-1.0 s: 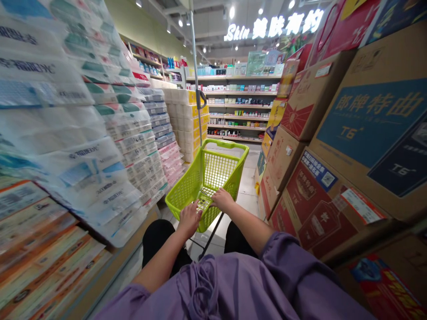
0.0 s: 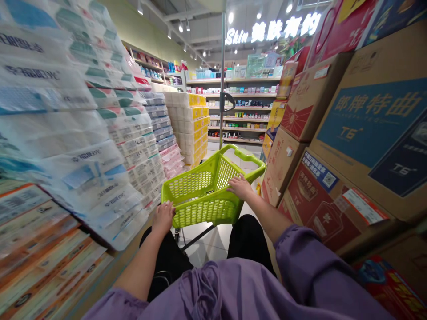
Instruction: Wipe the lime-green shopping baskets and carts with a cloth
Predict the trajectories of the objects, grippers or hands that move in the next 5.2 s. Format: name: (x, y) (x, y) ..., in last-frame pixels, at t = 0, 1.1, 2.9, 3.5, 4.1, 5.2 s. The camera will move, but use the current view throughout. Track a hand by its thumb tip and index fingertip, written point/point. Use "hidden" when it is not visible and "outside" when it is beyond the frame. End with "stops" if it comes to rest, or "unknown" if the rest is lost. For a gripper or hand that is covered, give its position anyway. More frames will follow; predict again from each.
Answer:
lime-green shopping cart: (208, 192) (197, 191) (209, 185) stops
left hand: (172, 209)/(172, 203) (211, 194)/(207, 187) (197, 179)/(191, 185) unknown
right hand: (226, 188)/(228, 186) (244, 176)/(245, 179) (227, 172)/(230, 177) (229, 176)/(231, 182) stops

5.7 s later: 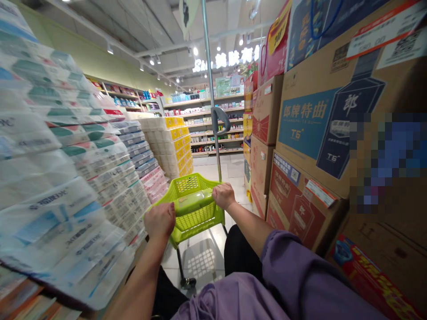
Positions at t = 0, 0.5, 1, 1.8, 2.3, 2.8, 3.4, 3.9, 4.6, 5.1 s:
small whitish cloth: hidden hidden (187, 196) (189, 210) (193, 207) (160, 191) (179, 194) (179, 194) (194, 199) (194, 197)
left hand: (172, 201)/(170, 207) (173, 199)/(170, 209) (188, 200)/(190, 195) (186, 202)/(185, 196) (191, 204)/(188, 196) (156, 196)/(156, 179) (180, 194)/(179, 196) (178, 196)/(177, 193) (190, 202)/(190, 195) (192, 197)/(192, 196)
right hand: (213, 188)/(215, 194) (212, 189)/(214, 196) (206, 192)/(209, 198) (203, 192)/(206, 198) (205, 191)/(208, 198) stops

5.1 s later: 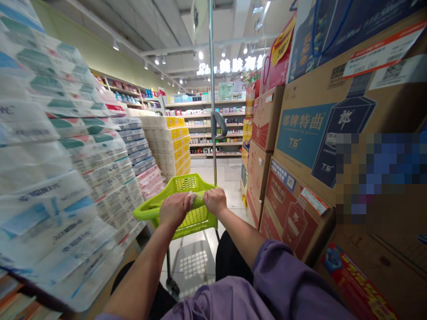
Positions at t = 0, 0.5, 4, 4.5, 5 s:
lime-green shopping cart: (188, 206) (189, 205) hidden (178, 209) (180, 210)
left hand: (190, 198)/(190, 198) (184, 196)/(184, 200) (179, 198)/(178, 186) (178, 195)/(175, 202) (180, 197)/(179, 202)

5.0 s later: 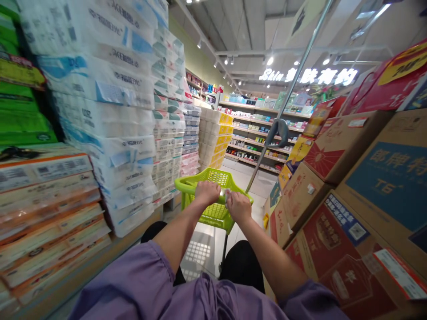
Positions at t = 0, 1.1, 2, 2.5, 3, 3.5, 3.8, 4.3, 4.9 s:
small whitish cloth: (228, 195) (230, 198) (234, 197) (234, 204) (225, 197) (235, 198) (222, 194) (222, 195) (230, 195)
left hand: (220, 186)/(216, 190) (219, 186)/(216, 190) (218, 187)/(216, 191) (218, 186)/(215, 191) (221, 187)/(218, 192) (215, 182)/(214, 184) (209, 186)/(206, 191) (210, 186)/(207, 191) (216, 187)/(213, 192)
right hand: (230, 194)/(231, 196) (233, 194)/(233, 196) (235, 198)/(236, 205) (237, 201)/(235, 199) (226, 201)/(225, 194) (237, 198)/(235, 197) (223, 199)/(223, 190) (222, 197)/(220, 190) (231, 195)/(231, 188)

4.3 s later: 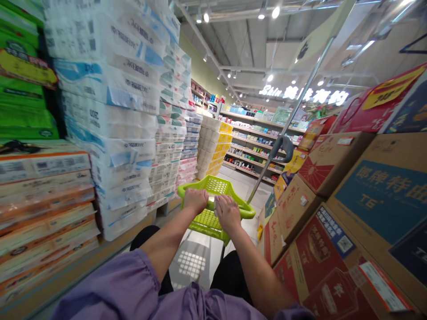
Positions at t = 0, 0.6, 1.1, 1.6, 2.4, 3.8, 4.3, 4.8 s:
lime-green shopping cart: (211, 206) (216, 207) (218, 208) (218, 208) (225, 209) stops
small whitish cloth: (218, 202) (225, 202) (227, 203) (223, 194) (221, 206) (215, 203) (217, 198) (221, 201)
left hand: (207, 192)/(203, 197) (213, 193)/(209, 198) (214, 195)/(210, 199) (222, 208)/(225, 194) (223, 201)/(222, 196) (215, 198)/(213, 196) (218, 202)/(218, 195) (224, 201)/(222, 191)
right hand: (218, 203)/(216, 197) (226, 202)/(226, 196) (228, 203)/(227, 196) (224, 195)/(226, 183) (244, 207)/(242, 212) (245, 206)/(243, 210) (245, 206)/(243, 210) (241, 204)/(240, 209)

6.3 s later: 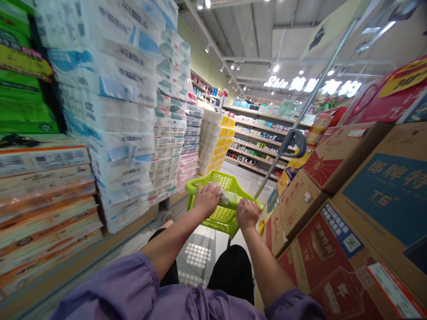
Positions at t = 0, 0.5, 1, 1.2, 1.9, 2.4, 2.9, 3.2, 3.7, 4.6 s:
left hand: (221, 198)/(222, 189) (221, 201)/(225, 192) (218, 201)/(224, 191) (218, 199)/(222, 189) (223, 199)/(224, 191) (228, 210)/(235, 200) (227, 198)/(229, 193) (229, 205)/(231, 195) (214, 194)/(215, 187) (208, 182)/(205, 190)

